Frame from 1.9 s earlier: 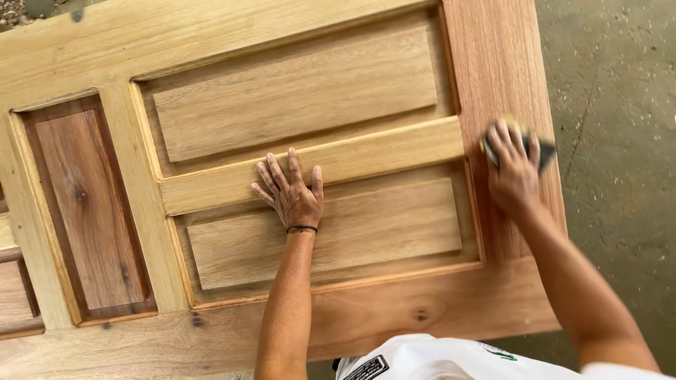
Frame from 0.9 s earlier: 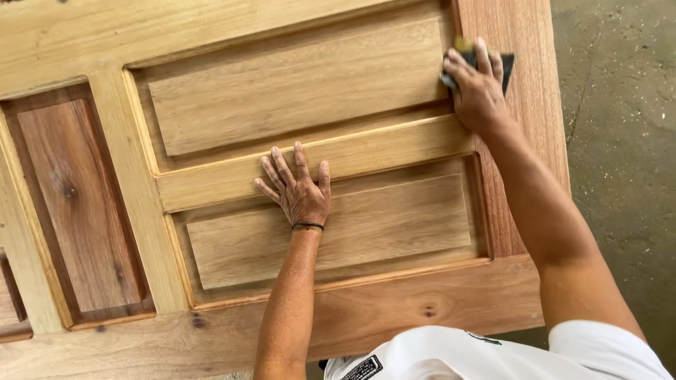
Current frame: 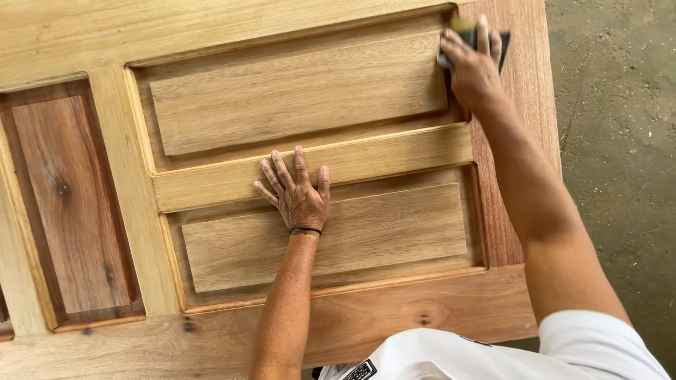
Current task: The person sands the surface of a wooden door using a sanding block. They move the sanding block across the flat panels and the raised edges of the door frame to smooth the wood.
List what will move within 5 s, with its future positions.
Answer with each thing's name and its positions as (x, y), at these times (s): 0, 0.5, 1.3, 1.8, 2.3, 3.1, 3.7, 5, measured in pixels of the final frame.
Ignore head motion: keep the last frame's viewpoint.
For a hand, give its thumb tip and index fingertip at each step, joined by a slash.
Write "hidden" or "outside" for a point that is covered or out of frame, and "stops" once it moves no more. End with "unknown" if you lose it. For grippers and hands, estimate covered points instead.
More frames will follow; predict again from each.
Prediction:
gray and yellow sandpaper pad: (473, 46) (471, 43) (444, 111) (431, 107) (416, 41) (430, 108) (438, 89) (412, 84)
right hand: (457, 62)/(441, 41) (451, 59)/(439, 40) (450, 124)/(446, 98) (447, 117)/(435, 85) (438, 60)/(428, 15) (452, 128)/(437, 84) (457, 102)/(452, 64) (436, 93)/(416, 58)

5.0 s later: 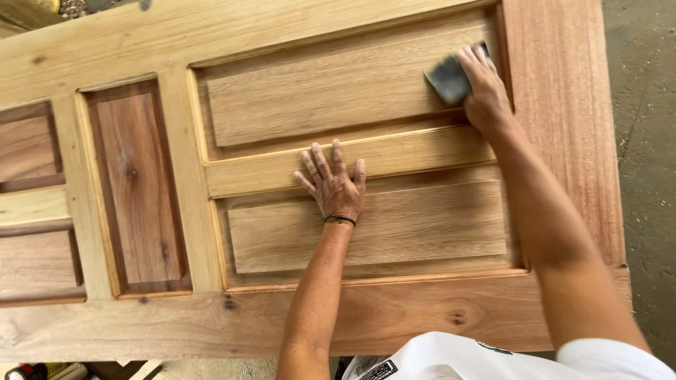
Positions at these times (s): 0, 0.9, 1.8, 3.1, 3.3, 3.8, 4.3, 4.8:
gray and yellow sandpaper pad: (454, 77) (337, 116) (370, 90) (217, 99) (240, 100) (338, 81) (270, 84) (294, 75)
left hand: (361, 163)/(335, 142) (218, 207)/(186, 195) (208, 207)/(179, 195) stops
right hand: (479, 86)/(458, 52) (351, 123)/(333, 110) (376, 88)/(365, 82) (236, 98)/(215, 90) (254, 102)/(237, 91) (335, 75)/(331, 69) (284, 85)/(269, 70) (308, 83)/(296, 64)

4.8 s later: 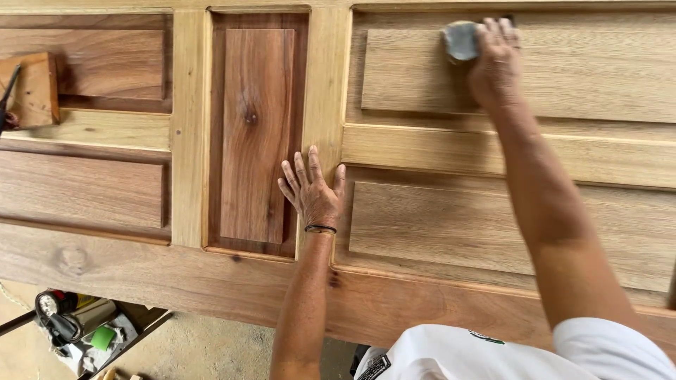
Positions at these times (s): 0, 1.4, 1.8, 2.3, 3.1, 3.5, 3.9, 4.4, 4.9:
gray and yellow sandpaper pad: (468, 40) hidden (338, 52) (325, 28) (317, 83) (320, 83) (319, 55) (299, 44) (289, 204)
left hand: (342, 167)/(311, 149) (336, 166)/(311, 147) (329, 174)/(303, 150) (266, 171)/(246, 144) (264, 166)/(244, 140) (263, 167)/(243, 141) (264, 169)/(245, 144) (259, 168)/(245, 144) (253, 166)/(247, 145)

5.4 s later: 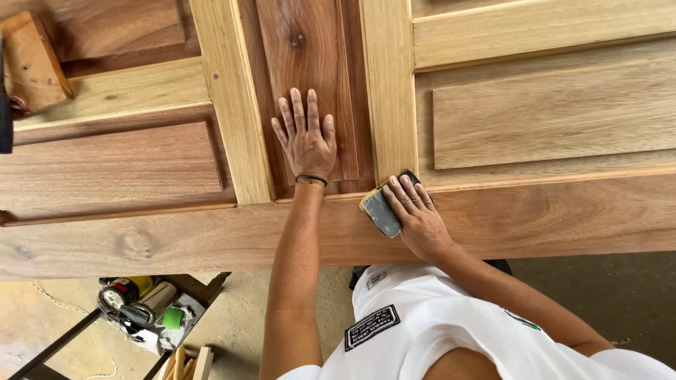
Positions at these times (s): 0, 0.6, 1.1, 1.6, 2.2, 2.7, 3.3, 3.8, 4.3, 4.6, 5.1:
gray and yellow sandpaper pad: (387, 206) (395, 157) (396, 140) (394, 116) (411, 202) (438, 200) (477, 200) (423, 102) (585, 51) (554, 37) (574, 43)
left hand: (327, 115)/(310, 89) (327, 116)/(309, 90) (327, 116)/(309, 91) (326, 116)/(310, 92) (327, 115)/(311, 91) (324, 118)/(309, 96) (331, 130)/(311, 110) (339, 133)/(312, 115) (339, 131)/(312, 114) (415, 99)/(401, 73) (540, 41)/(557, 28)
right hand: (398, 210)/(382, 180) (404, 182)/(411, 138) (413, 157)/(413, 126) (417, 141)/(411, 105) (433, 209)/(417, 183) (461, 195)/(442, 188) (514, 197)/(490, 183) (446, 106)/(434, 88) (621, 49)/(602, 48) (573, 42)/(580, 12) (564, 62)/(592, 28)

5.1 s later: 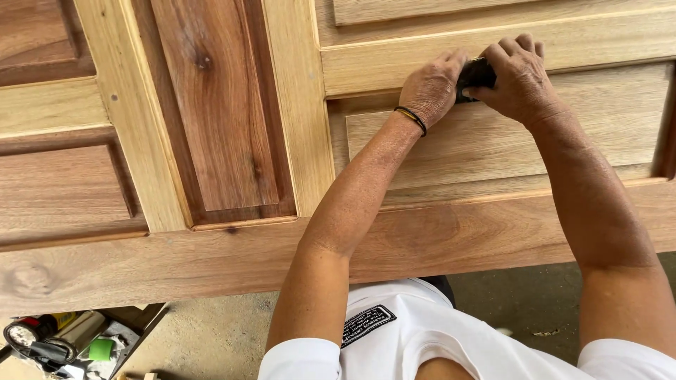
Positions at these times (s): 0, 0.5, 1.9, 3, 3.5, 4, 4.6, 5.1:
gray and yellow sandpaper pad: (474, 78) (418, 92) (430, 105) (573, 88) (565, 80) (503, 88) (504, 83) (600, 77)
left hand: (445, 74)/(458, 64) (290, 122)/(285, 120) (295, 143)/(280, 130) (305, 147)/(281, 133) (334, 141)/(303, 131) (336, 139)/(307, 130) (330, 141)/(294, 135) (332, 136)/(298, 131)
right hand: (468, 94)/(488, 65) (413, 102)/(431, 84) (425, 103)/(421, 98) (558, 88)/(556, 84) (539, 92)/(532, 90) (468, 104)/(466, 102) (457, 102)/(448, 101) (603, 87)/(591, 83)

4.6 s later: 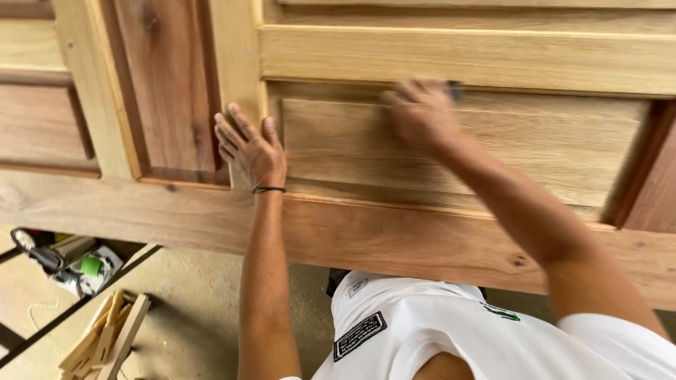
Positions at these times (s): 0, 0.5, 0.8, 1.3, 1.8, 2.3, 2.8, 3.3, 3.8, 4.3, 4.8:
gray and yellow sandpaper pad: (444, 91) (558, 102) (625, 169) (633, 162) (635, 161) (567, 212) (500, 207) (507, 212) (301, 192) (310, 190) (278, 157)
left hand: (268, 119)/(229, 107) (268, 115)/(231, 103) (267, 113)/(233, 102) (270, 114)/(236, 103) (267, 117)/(234, 107) (264, 121)/(230, 110) (261, 135)/(234, 127) (266, 139)/(247, 137) (250, 155)/(237, 137) (243, 166)/(234, 142) (172, 133)/(158, 111)
right hand: (392, 102)/(387, 99) (560, 114)/(548, 107) (645, 171)/(637, 166) (641, 167)/(641, 155) (645, 166)/(637, 159) (575, 212)/(565, 206) (512, 208)/(500, 203) (512, 208)/(501, 207) (315, 189)/(311, 193) (317, 188)/(312, 189) (280, 160)/(283, 163)

